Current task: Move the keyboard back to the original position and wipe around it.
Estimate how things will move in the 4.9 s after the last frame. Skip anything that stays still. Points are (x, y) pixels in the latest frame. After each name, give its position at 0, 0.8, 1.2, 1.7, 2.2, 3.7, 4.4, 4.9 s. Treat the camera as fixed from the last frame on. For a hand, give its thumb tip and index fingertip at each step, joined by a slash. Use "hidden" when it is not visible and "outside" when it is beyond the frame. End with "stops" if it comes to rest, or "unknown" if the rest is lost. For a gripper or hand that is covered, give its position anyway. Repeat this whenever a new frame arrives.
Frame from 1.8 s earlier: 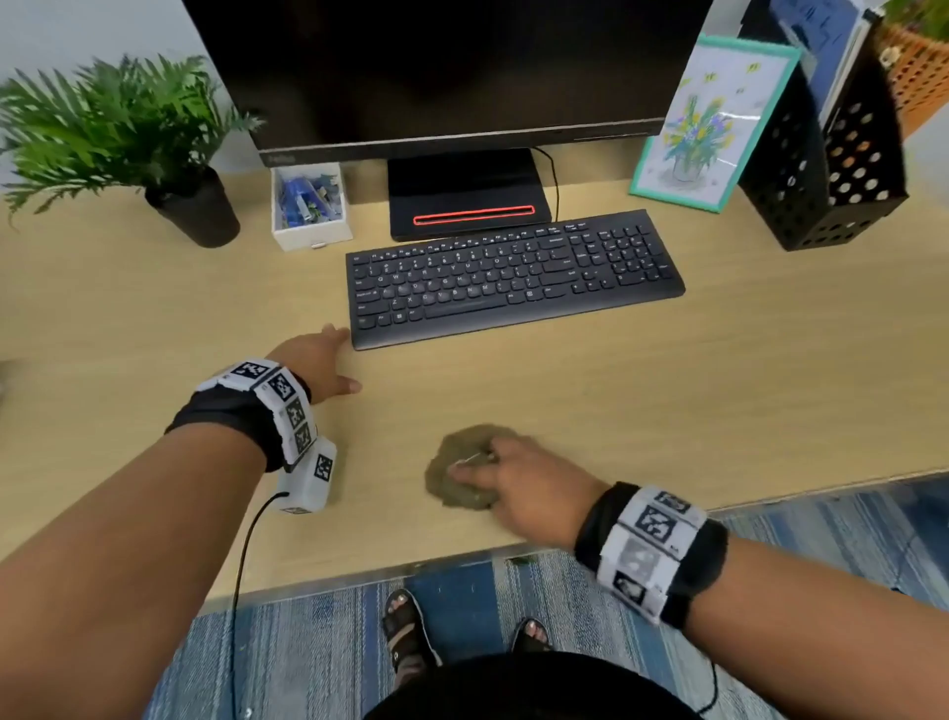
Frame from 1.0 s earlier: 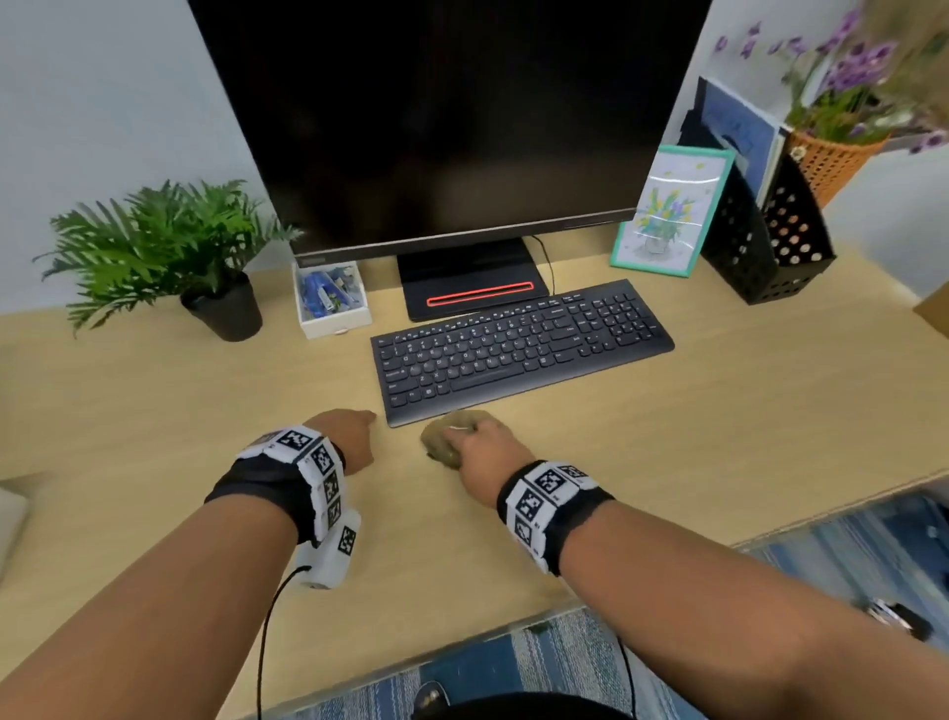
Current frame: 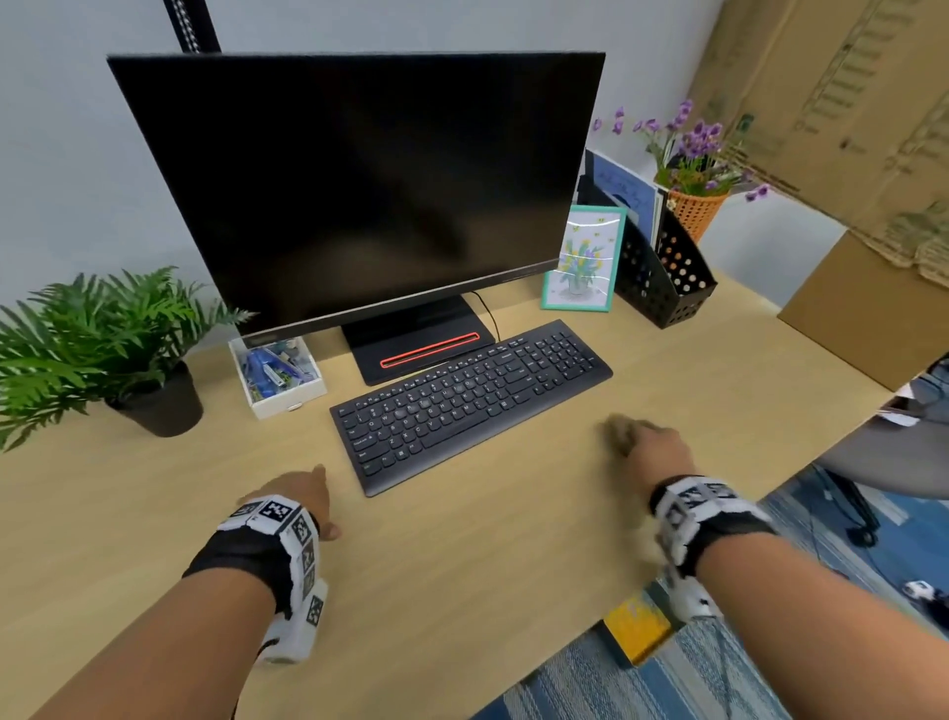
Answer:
olive-green rag: (623, 432) (721, 451) (589, 432) (632, 429) (603, 410) (701, 457) (733, 456) (647, 401)
left hand: (340, 527)/(318, 457) (339, 526)/(316, 486) (380, 463)/(326, 449) (387, 458)/(333, 433) (374, 452)/(336, 432) (358, 441)/(331, 426) (360, 440)/(331, 428) (350, 439)/(329, 429)
right hand: (631, 438)/(629, 443) (692, 478)/(710, 465) (589, 450)/(577, 427) (615, 451)/(633, 419) (597, 439)/(587, 398) (712, 481)/(707, 464) (736, 473)/(739, 457) (653, 408)/(655, 407)

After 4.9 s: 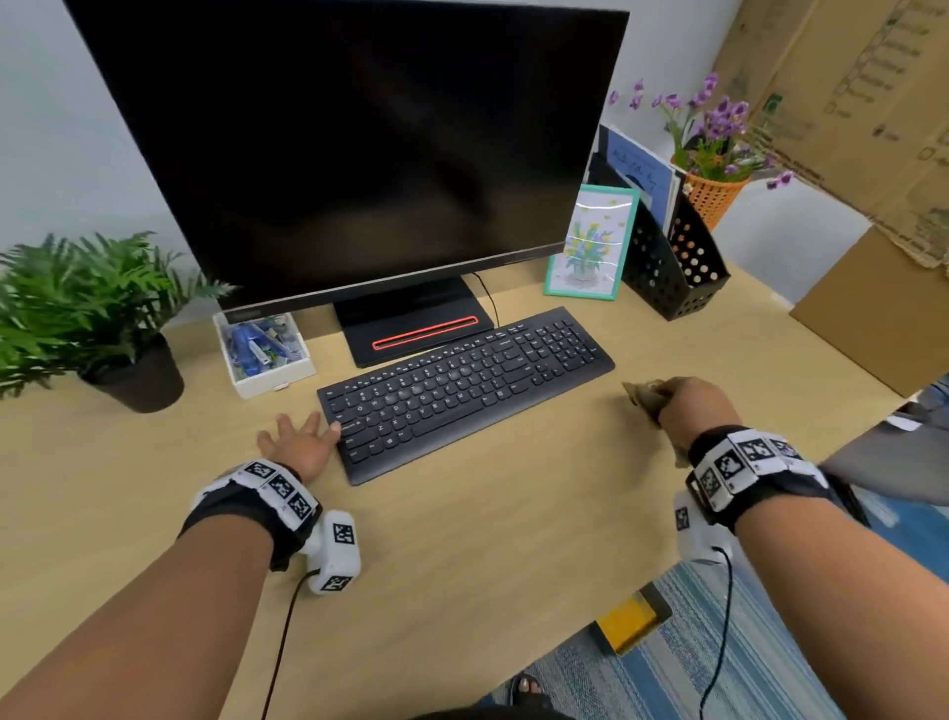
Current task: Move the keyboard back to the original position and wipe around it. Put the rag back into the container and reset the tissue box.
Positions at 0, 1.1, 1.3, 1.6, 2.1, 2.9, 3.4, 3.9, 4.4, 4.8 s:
olive-green rag: (649, 398) (480, 465) (409, 498) (281, 550) outside outside outside outside stops
white tissue box: hidden outside outside outside outside outside outside outside outside (169, 573)
left hand: (336, 423)/(316, 411) (350, 469)/(318, 472) (275, 534)/(272, 542) (177, 583)/(168, 561) outside outside outside outside outside (24, 573)/outside
right hand: (656, 406)/(657, 405) (491, 463)/(458, 468) (415, 499)/(378, 508) (272, 554)/(228, 570) outside outside outside outside outside (250, 472)/(244, 477)

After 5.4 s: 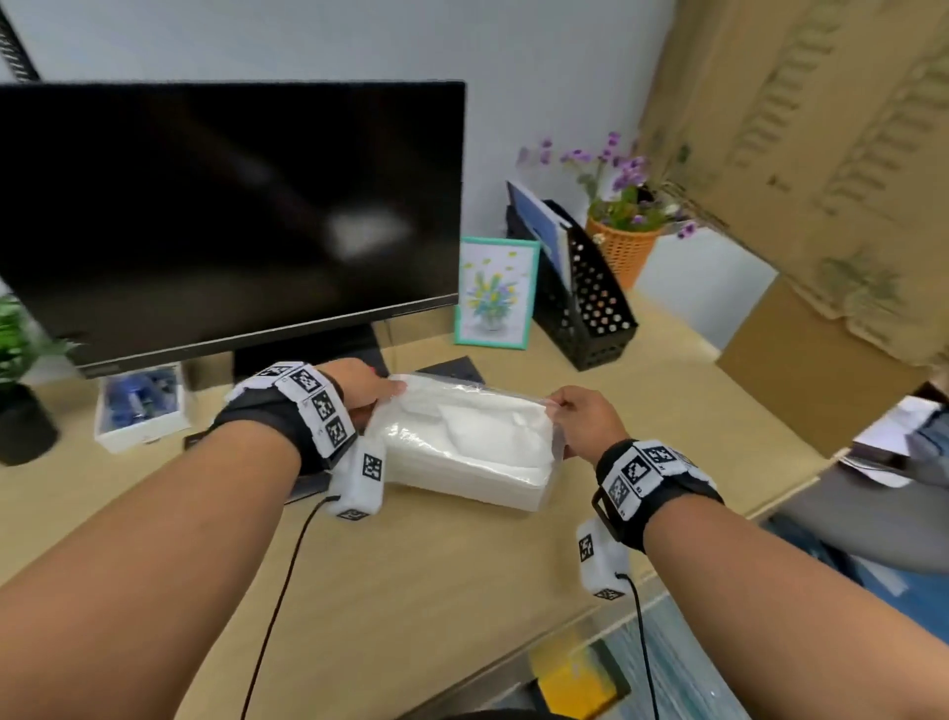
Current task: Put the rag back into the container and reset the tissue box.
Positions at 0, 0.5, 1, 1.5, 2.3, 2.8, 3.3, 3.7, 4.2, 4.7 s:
white tissue box: (467, 439) (678, 407) (727, 399) (729, 391) (682, 377) (682, 377) hidden hidden hidden hidden
black keyboard: (378, 401) (378, 401) (378, 401) (378, 401) (378, 401) (356, 427) (355, 430) (346, 420) stops
left hand: (404, 386)/(377, 410) (645, 369)/(619, 356) (697, 383)/(666, 341) (693, 380)/(664, 335) (417, 416)/(400, 400) (258, 501)/(209, 465) (150, 445)/(121, 432) (101, 423)/(89, 409) (114, 431)/(112, 406) (39, 460)/(0, 463)
right hand: (552, 407)/(542, 416) (766, 417)/(752, 416) (807, 421)/(790, 418) (811, 408)/(803, 409) (540, 381)/(541, 381) (439, 436)/(485, 413) (409, 432)/(435, 388) (197, 424)/(194, 401) (175, 437)/(173, 403) (124, 447)/(123, 404)

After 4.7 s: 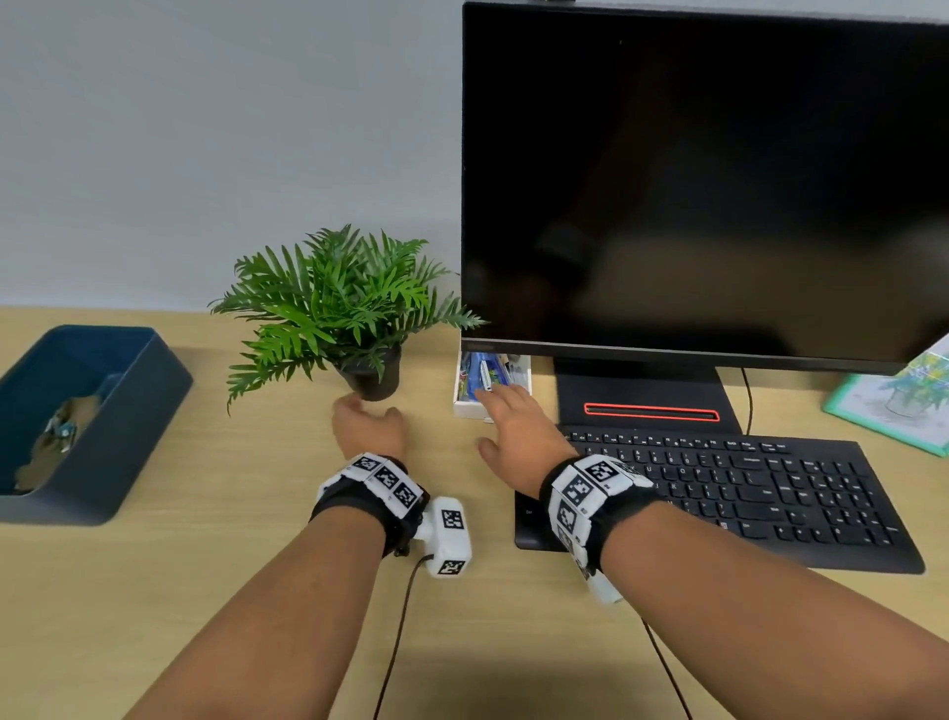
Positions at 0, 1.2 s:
green fern in black pot: (353, 315) (374, 318)
left hand: (391, 409)/(358, 397) (418, 402)/(361, 373)
right hand: (478, 435)/(477, 383) (438, 402)/(427, 347)

